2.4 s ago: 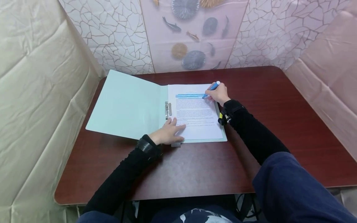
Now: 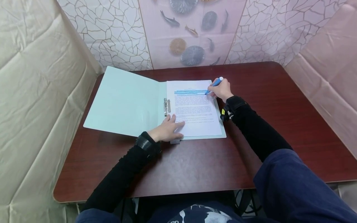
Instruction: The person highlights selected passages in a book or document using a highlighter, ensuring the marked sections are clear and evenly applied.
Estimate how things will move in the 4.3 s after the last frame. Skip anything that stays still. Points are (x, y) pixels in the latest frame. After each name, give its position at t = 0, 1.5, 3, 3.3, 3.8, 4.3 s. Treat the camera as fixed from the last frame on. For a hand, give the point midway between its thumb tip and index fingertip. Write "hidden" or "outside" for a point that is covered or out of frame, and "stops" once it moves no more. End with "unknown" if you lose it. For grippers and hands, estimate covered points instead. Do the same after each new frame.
blue highlighter: (215, 85) (215, 86) (217, 86) (216, 78) (190, 86) (185, 92)
right hand: (213, 88) (214, 90) (216, 88) (211, 80) (188, 86) (184, 91)

